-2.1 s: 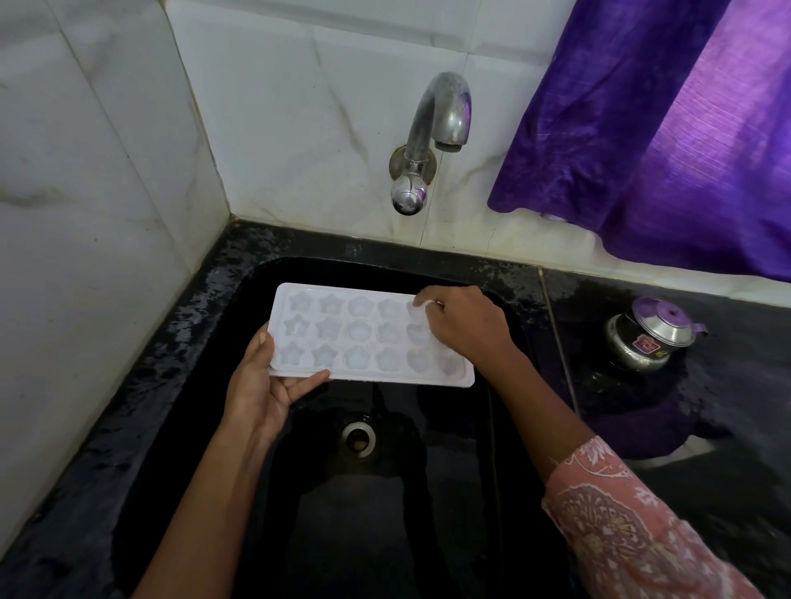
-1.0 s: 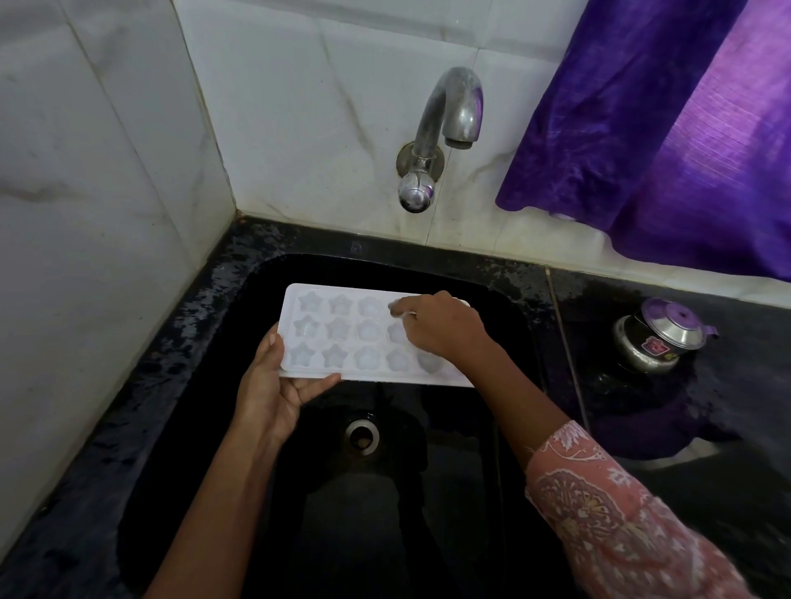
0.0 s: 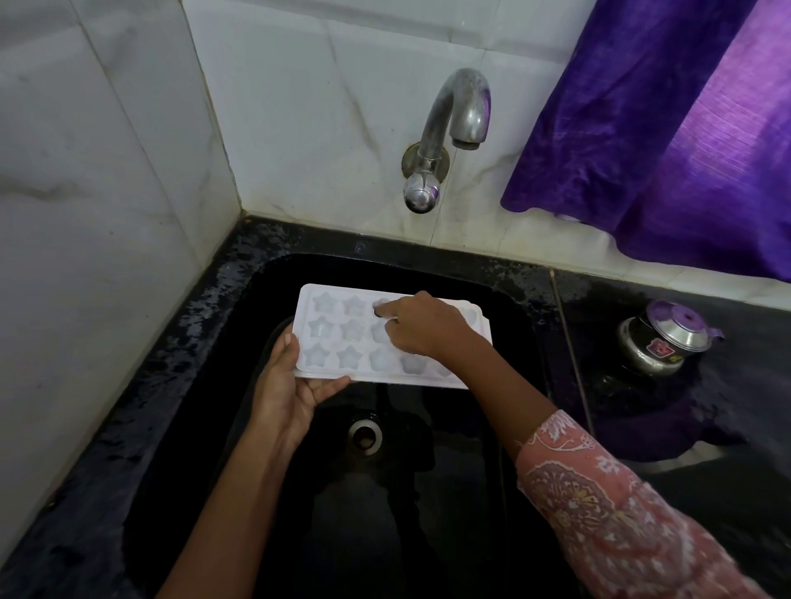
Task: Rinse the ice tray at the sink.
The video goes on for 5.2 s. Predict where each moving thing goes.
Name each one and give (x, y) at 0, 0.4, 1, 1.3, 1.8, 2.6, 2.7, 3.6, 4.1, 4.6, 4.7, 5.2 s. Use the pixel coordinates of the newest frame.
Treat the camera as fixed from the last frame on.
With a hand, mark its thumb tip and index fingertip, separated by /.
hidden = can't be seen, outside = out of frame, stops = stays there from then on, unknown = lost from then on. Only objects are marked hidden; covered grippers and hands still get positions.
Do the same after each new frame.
white plastic ice tray: (393, 335) (398, 335) (395, 336) (397, 337) (398, 338) (400, 333) (400, 334) (392, 337) (382, 339) (377, 341) stops
left hand: (295, 330)/(314, 319) (299, 330)/(318, 320) (299, 331)/(316, 321) (299, 333)/(317, 325) (301, 335)/(317, 324) (303, 332)/(319, 322) (302, 333)/(319, 321) (293, 336)/(310, 323) (279, 337)/(295, 324) (274, 339)/(290, 327) (273, 340)/(291, 329) (267, 339)/(286, 327)
right hand: (394, 317)/(373, 305) (403, 310)/(380, 302) (404, 310)/(382, 302) (376, 310)/(356, 302) (372, 308)/(352, 302) (360, 295)/(347, 290) (348, 299)/(330, 289) (331, 311)/(311, 297) (418, 323)/(389, 307) (471, 349)/(443, 334) stops

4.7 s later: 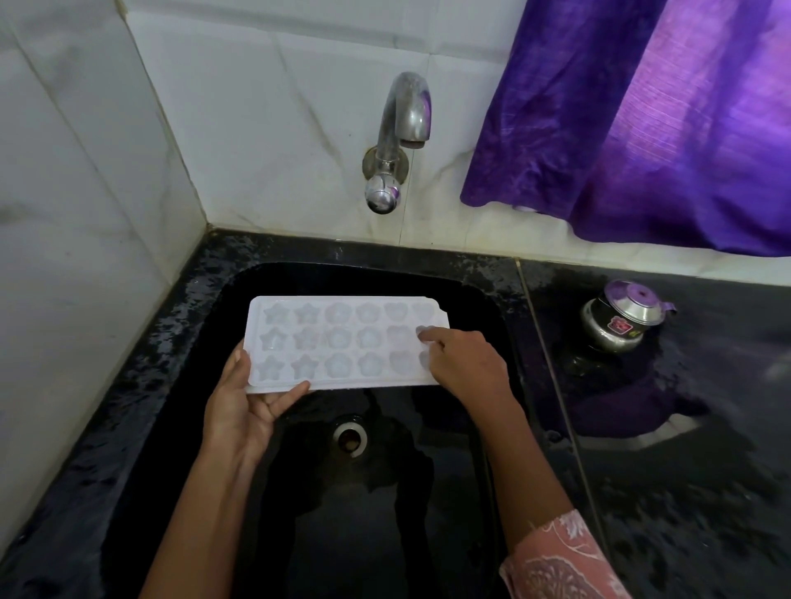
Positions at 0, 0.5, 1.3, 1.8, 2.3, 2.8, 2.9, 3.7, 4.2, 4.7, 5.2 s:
left hand: (245, 348)/(262, 335) (239, 348)/(257, 334) (242, 350)/(259, 335) (245, 350)/(264, 333) (247, 353)/(264, 338) (244, 349)/(261, 333) (247, 349)/(263, 333) (253, 349)/(270, 336) (250, 348)/(269, 333) (258, 346)/(278, 332) (257, 343)/(277, 329)
right hand: (435, 340)/(412, 326) (435, 339)/(411, 328) (436, 338)/(416, 329) (409, 343)/(387, 327) (410, 341)/(391, 330) (410, 340)/(391, 331) (411, 336)/(394, 328) (384, 347)/(367, 336) (379, 345)/(363, 334) (373, 342)/(350, 329) (367, 343)/(342, 332)

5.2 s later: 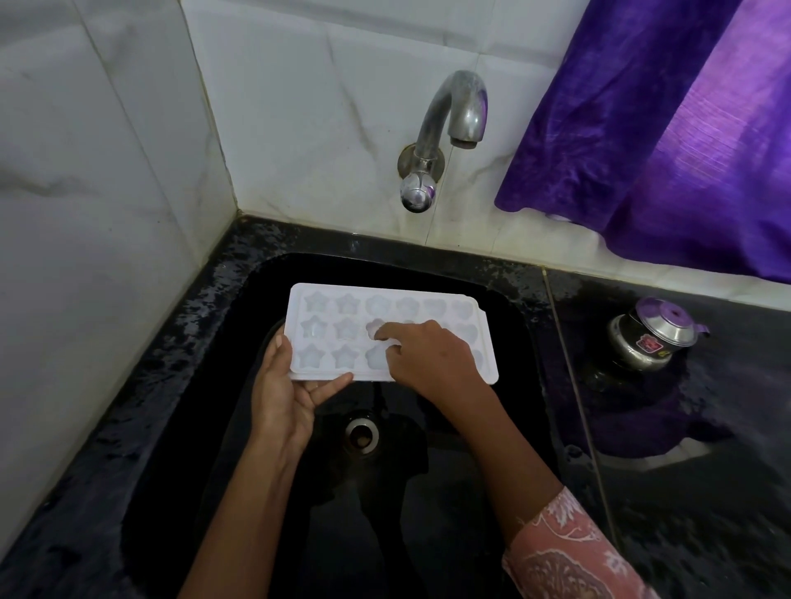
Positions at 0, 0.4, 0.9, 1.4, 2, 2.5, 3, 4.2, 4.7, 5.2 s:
white plastic ice tray: (389, 332) (392, 336) (393, 336) (390, 335) (390, 333) (391, 335) (389, 334) (362, 336) stops
left hand: (285, 333)/(306, 320) (289, 336)/(307, 324) (290, 337)/(309, 325) (287, 337)/(305, 325) (287, 335)/(306, 323) (289, 339)/(309, 327) (286, 338)/(307, 326) (257, 340)/(276, 329) stops
right hand: (395, 341)/(369, 328) (385, 340)/(369, 328) (373, 335)/(352, 322) (365, 339)/(338, 330) (357, 334)/(340, 321) (329, 342)/(304, 323) (325, 336)/(304, 320) (460, 356)/(432, 344) (455, 352)/(440, 357) (457, 357)/(431, 351)

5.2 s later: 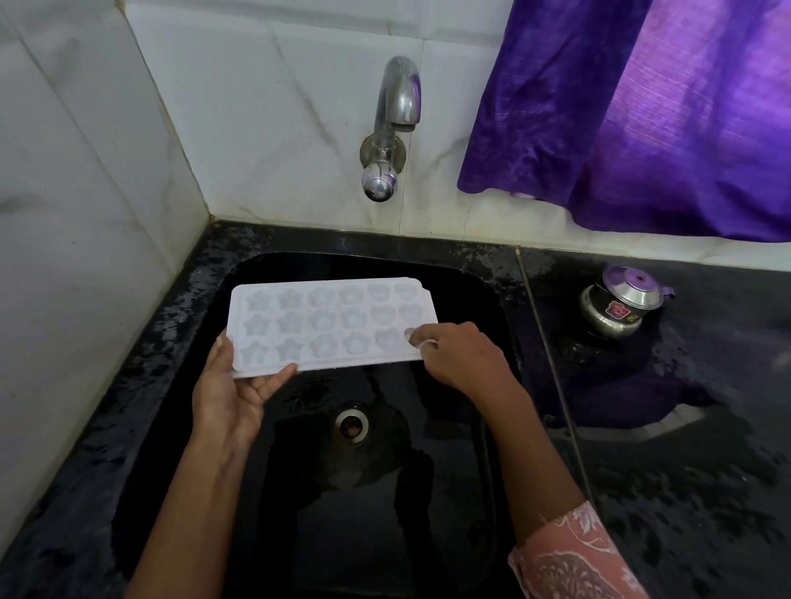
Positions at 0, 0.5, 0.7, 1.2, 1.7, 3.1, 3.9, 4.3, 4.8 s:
white plastic ice tray: (335, 324) (337, 326) (340, 327) (341, 328) (341, 327) (348, 328) (355, 327) stops
left hand: (229, 333)/(247, 321) (230, 333)/(249, 320) (235, 333)/(253, 320) (236, 337)/(253, 324) (234, 337)/(252, 323) (244, 333)/(261, 323) (249, 332)/(268, 321) stops
right hand: (425, 337)/(402, 334) (428, 339)/(407, 334) (423, 335)/(401, 336) (406, 346)/(381, 343) (406, 348)/(380, 334) (385, 357)/(357, 344) (353, 359)/(330, 347) stops

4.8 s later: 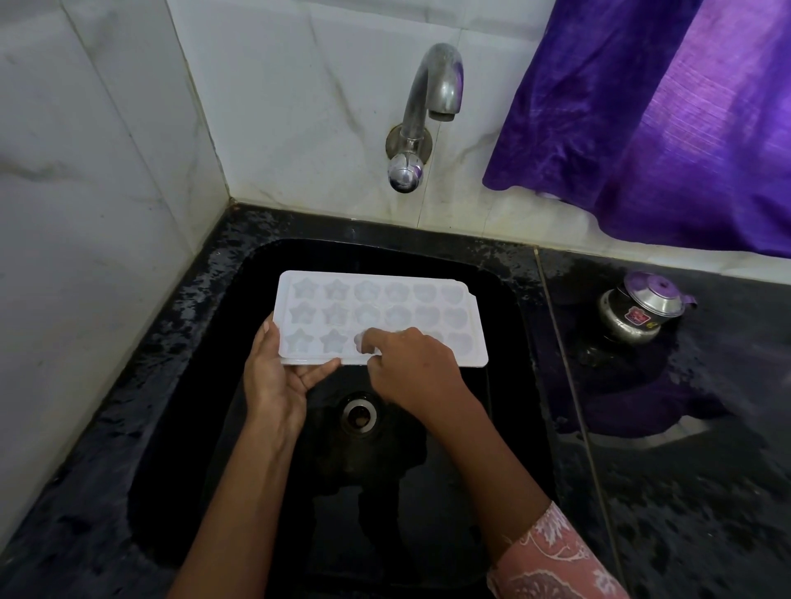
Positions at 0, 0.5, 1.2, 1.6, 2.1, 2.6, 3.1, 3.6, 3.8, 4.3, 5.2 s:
white plastic ice tray: (378, 317) (381, 320) (379, 316) (383, 321) (387, 320) (386, 320) (378, 321) (385, 321) (388, 325) (395, 324) (479, 379)
left hand: (275, 317)/(293, 309) (276, 320)/(295, 310) (274, 317)/(292, 309) (280, 321)/(301, 312) (283, 320)/(300, 312) (282, 320)/(300, 309) (276, 319)/(295, 311) (289, 319)/(304, 308) (295, 328)/(300, 311) (305, 333)/(308, 322) (384, 376)/(379, 344)
right hand: (374, 347)/(354, 336) (348, 349)/(324, 338) (345, 351)/(320, 331) (347, 337)/(331, 328) (314, 347)/(293, 336) (314, 344)/(294, 334) (442, 306)/(445, 284) (472, 327)/(466, 310) (476, 335)/(474, 314) (482, 336)/(489, 324) (559, 384)/(561, 359)

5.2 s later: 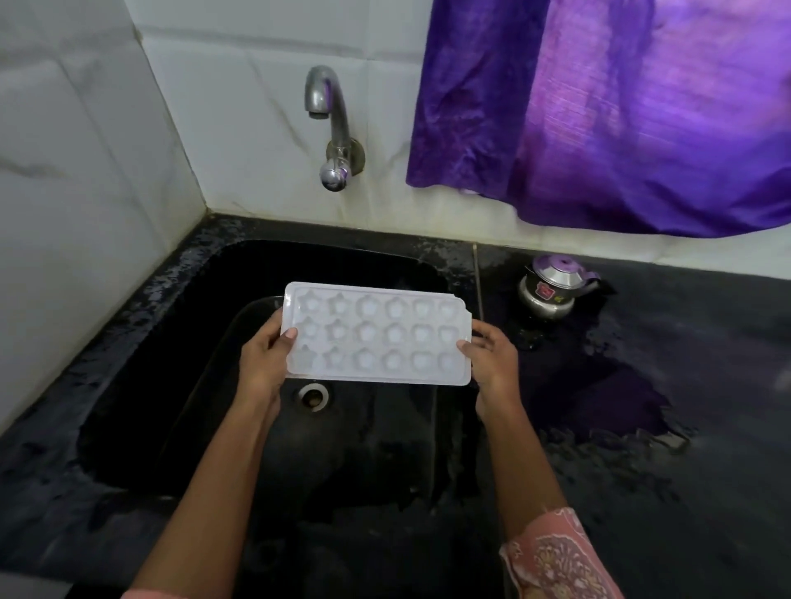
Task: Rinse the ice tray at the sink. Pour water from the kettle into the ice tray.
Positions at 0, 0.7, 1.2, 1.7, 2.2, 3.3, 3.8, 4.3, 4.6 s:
white plastic ice tray: (377, 333) (538, 374) (551, 383) (556, 384) stops
small steel kettle with lid: (552, 285) (552, 285) (552, 285) (552, 285) (552, 285) (625, 294) (698, 343) (708, 361) (711, 367)
left hand: (293, 330)/(295, 307) (461, 363)/(452, 345) (474, 371)/(463, 354) (477, 344)/(453, 329) (561, 301)/(512, 267) (612, 296)/(603, 271) (540, 388)/(475, 317) (535, 419)/(469, 331) (532, 429)/(471, 335)
right hand: (458, 344)/(464, 324) (624, 383)/(616, 374) (628, 391)/(632, 386) (646, 361)/(639, 358) (600, 282)/(604, 280) (680, 272)/(677, 277) (767, 312)/(767, 316) (762, 331)/(770, 334) (755, 329)/(768, 335)

